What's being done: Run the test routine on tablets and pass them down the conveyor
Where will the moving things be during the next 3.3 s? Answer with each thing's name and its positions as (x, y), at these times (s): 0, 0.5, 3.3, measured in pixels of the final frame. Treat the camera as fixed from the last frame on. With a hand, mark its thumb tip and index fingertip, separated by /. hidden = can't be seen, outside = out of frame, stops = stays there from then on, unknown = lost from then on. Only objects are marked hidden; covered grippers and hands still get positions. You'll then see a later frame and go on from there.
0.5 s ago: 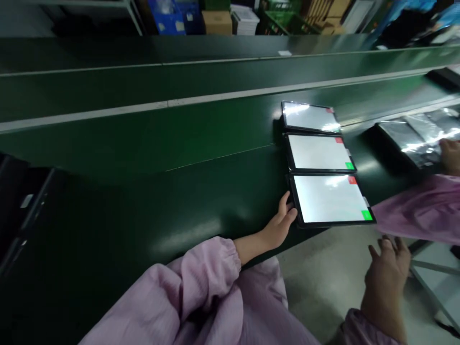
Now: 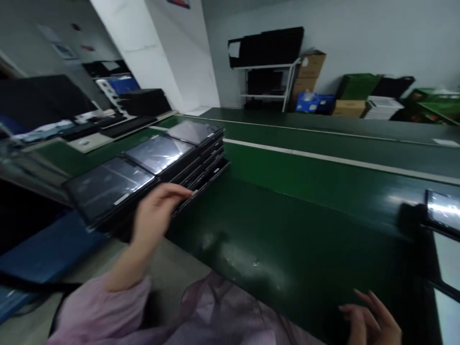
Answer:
black tablet with dark screen: (109, 188) (97, 186) (236, 196)
black tablet with dark screen: (193, 131) (193, 131) (327, 193)
left hand: (185, 191)/(186, 190) (52, 198)/(63, 199) (254, 186)/(252, 177)

